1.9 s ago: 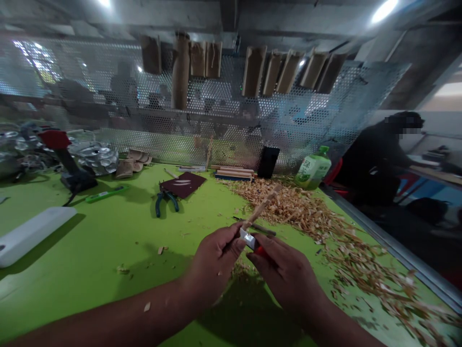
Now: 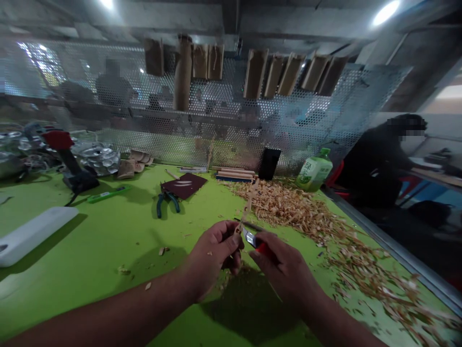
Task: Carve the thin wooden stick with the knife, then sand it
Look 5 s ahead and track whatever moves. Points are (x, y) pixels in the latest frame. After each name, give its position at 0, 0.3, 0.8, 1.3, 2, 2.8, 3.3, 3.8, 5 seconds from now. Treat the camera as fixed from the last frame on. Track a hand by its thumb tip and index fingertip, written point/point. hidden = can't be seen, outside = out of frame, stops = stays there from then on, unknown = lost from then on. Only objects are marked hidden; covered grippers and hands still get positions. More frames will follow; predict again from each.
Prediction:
thin carved wooden stick: (245, 214) (246, 216) (246, 214) (243, 212) (244, 212) (247, 214) (251, 215) (257, 218) (258, 221)
left hand: (246, 237)/(246, 234) (245, 240)/(245, 237) (245, 238)/(243, 234) (242, 236)/(243, 226) (243, 235)/(246, 230) (245, 241)/(247, 229) (252, 243)/(260, 236) (252, 240)/(259, 246) (247, 240)/(251, 250)

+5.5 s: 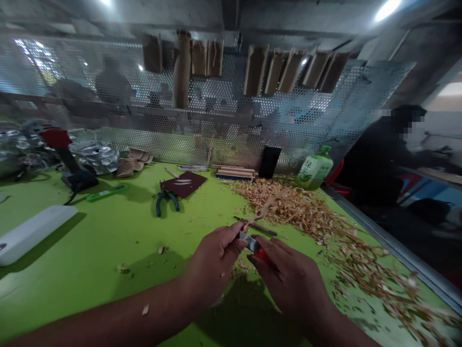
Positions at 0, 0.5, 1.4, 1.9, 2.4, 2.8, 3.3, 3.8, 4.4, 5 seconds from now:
left hand: (246, 238)/(253, 231) (248, 238)/(252, 247) (250, 240)/(256, 245) (251, 240)/(256, 248) (250, 240)/(257, 246) (250, 240)/(255, 245) (248, 240)/(250, 253) (249, 239)/(253, 246) (248, 240)/(251, 248) (246, 237)/(251, 243)

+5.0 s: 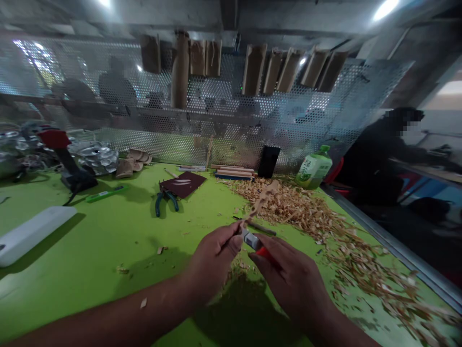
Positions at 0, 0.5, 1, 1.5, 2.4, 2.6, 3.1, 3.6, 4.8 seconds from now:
thin carved wooden stick: (253, 212) (236, 209) (240, 210) (247, 212) (254, 219) (253, 216) (256, 221) stops
red utility knife: (261, 249) (268, 234) (264, 237) (258, 247) (260, 251) stops
left hand: (245, 237)/(250, 243) (237, 230)/(239, 225) (241, 234)/(239, 227) (244, 236)/(252, 229) (250, 242)/(257, 249) (250, 242)/(257, 246) (250, 241)/(259, 248) (251, 241)/(259, 246) (249, 240)/(252, 249)
right hand: (258, 252)/(252, 238) (262, 237)/(261, 243) (258, 242)/(256, 242) (253, 252)/(247, 245) (256, 255)/(252, 244) (255, 256)/(250, 247) (256, 258)/(252, 244) (257, 259)/(251, 245) (256, 259)/(251, 248)

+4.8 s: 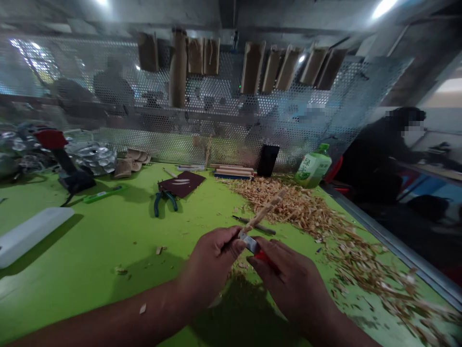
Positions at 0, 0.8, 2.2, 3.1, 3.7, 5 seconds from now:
left hand: (248, 240)/(251, 249) (246, 240)/(253, 239) (247, 240)/(253, 248) (247, 241)/(253, 246) (248, 240)/(251, 246) (249, 240)/(256, 240)

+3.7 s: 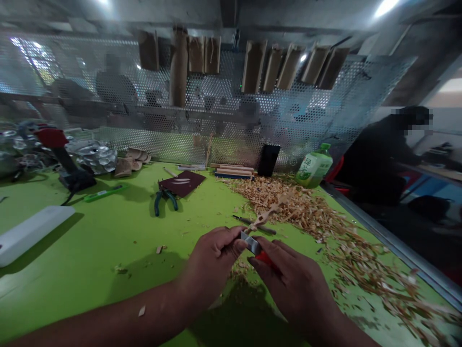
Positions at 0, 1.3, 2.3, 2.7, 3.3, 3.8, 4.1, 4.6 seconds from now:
thin carved wooden stick: (258, 222) (254, 216) (258, 221) (240, 209) (242, 182) (243, 193) (245, 196) (252, 197)
red utility knife: (261, 254) (260, 254) (261, 251) (261, 240) (303, 229) (278, 226) (277, 229) (265, 228)
left hand: (248, 240)/(252, 245) (249, 240)/(256, 240) (248, 238)/(253, 246) (239, 229)/(245, 227) (239, 200)/(247, 205) (245, 215)/(244, 207) (245, 216)/(241, 211) (246, 214)/(245, 211)
right hand: (256, 259)/(250, 243) (255, 258)/(250, 251) (256, 257)/(250, 243) (256, 243)/(250, 230) (280, 202)/(274, 199) (264, 211)/(265, 212) (262, 217)/(263, 216) (259, 230)/(252, 223)

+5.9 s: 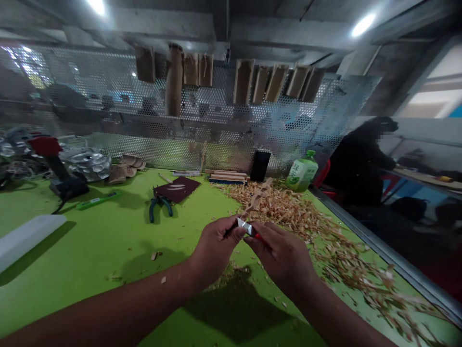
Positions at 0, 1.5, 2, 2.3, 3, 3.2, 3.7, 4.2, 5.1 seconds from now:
left hand: (247, 229)/(249, 236) (247, 228)/(251, 233) (247, 228)/(247, 236) (247, 228)/(249, 232) (248, 227)/(250, 231) (249, 228)/(251, 225) (249, 227)/(253, 230) (248, 228)/(251, 236) (249, 228)/(249, 240)

